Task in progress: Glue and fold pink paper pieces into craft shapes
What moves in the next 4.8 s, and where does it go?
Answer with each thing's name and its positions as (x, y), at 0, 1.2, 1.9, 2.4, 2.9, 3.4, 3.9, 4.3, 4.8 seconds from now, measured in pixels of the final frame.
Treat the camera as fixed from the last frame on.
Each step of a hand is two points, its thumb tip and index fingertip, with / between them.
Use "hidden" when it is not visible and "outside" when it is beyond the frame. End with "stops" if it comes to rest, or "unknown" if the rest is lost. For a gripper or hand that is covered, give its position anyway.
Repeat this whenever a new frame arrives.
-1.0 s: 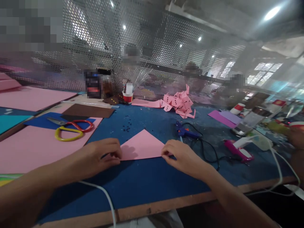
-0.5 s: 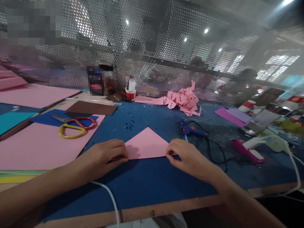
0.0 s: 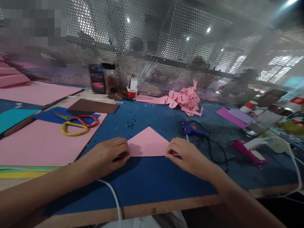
left hand: (128, 153)/(127, 158) (127, 153)/(126, 155) (130, 151)/(130, 154) (126, 153)/(125, 151) (121, 154)/(120, 155) (140, 154)/(140, 155) (143, 152)/(139, 155) (141, 151)/(139, 154) (144, 148)/(137, 153)

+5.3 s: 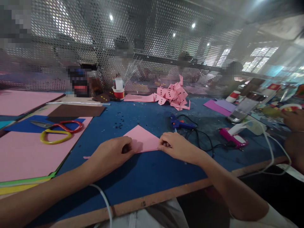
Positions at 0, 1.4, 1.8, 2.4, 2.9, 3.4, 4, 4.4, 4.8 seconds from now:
right hand: (160, 146)/(163, 149) (164, 146)/(166, 147) (166, 145)/(167, 148) (171, 144)/(172, 147) (176, 143)/(172, 145) (140, 150)/(144, 149) stops

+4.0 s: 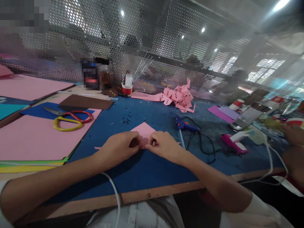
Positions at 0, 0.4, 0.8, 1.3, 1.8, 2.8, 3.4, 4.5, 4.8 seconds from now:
right hand: (147, 146)/(151, 147) (145, 145)/(150, 147) (146, 145)/(150, 147) (147, 146)/(151, 146) (150, 146)/(151, 147) (159, 146)/(158, 146) (163, 145)/(160, 145) (177, 145)/(166, 145) (156, 143)/(153, 145)

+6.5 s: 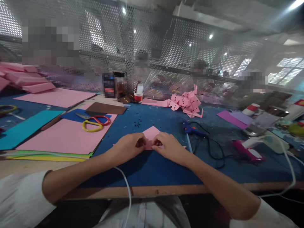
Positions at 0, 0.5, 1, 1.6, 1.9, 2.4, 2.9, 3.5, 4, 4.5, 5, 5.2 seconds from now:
left hand: (142, 146)/(145, 145) (143, 146)/(143, 145) (139, 146)/(140, 145) (137, 146)/(139, 144) (135, 147)/(138, 144) (133, 147)/(136, 145) (134, 147)/(136, 146) (138, 146)/(136, 146) (140, 145)/(136, 146) (139, 145)/(136, 144) (132, 145)/(132, 143) (131, 145)/(130, 143)

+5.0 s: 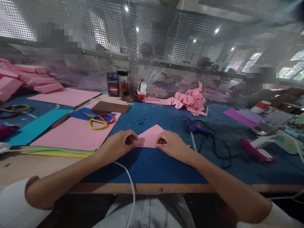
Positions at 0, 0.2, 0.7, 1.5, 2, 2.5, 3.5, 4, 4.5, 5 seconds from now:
left hand: (137, 143)/(136, 141) (135, 142)/(134, 140) (134, 142)/(131, 141) (128, 143)/(125, 140) (120, 141)/(117, 139) (125, 146)/(129, 147) (144, 145)/(147, 148) (144, 146)/(148, 147) (145, 146)/(149, 147) (147, 145)/(148, 148)
right hand: (157, 145)/(158, 145) (157, 145)/(158, 145) (158, 145)/(158, 145) (157, 145)/(158, 145) (158, 145)/(158, 145) (157, 145)/(158, 145) (165, 145)/(159, 145) (176, 145)/(169, 145) (178, 143)/(174, 142) (165, 146)/(165, 147)

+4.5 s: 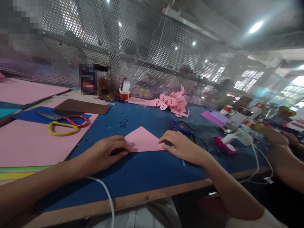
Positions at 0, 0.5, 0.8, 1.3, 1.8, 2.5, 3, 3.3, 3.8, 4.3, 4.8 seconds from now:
left hand: (128, 151)/(132, 152) (130, 150)/(131, 154) (130, 149)/(131, 153) (128, 150)/(131, 153) (129, 150)/(130, 152) (128, 150)/(127, 153) (129, 149)/(128, 151) (124, 150)/(124, 151) (119, 152)/(117, 152) (115, 151)/(114, 152) (114, 151)/(112, 151)
right hand: (164, 145)/(159, 145) (150, 149)/(151, 150) (147, 151)/(148, 150) (146, 152)/(148, 152) (147, 150)/(148, 151) (147, 153)/(147, 152) (146, 150)/(147, 150) (146, 150)/(148, 150) (152, 151)/(150, 153) (157, 150)/(156, 152) (160, 149)/(160, 151)

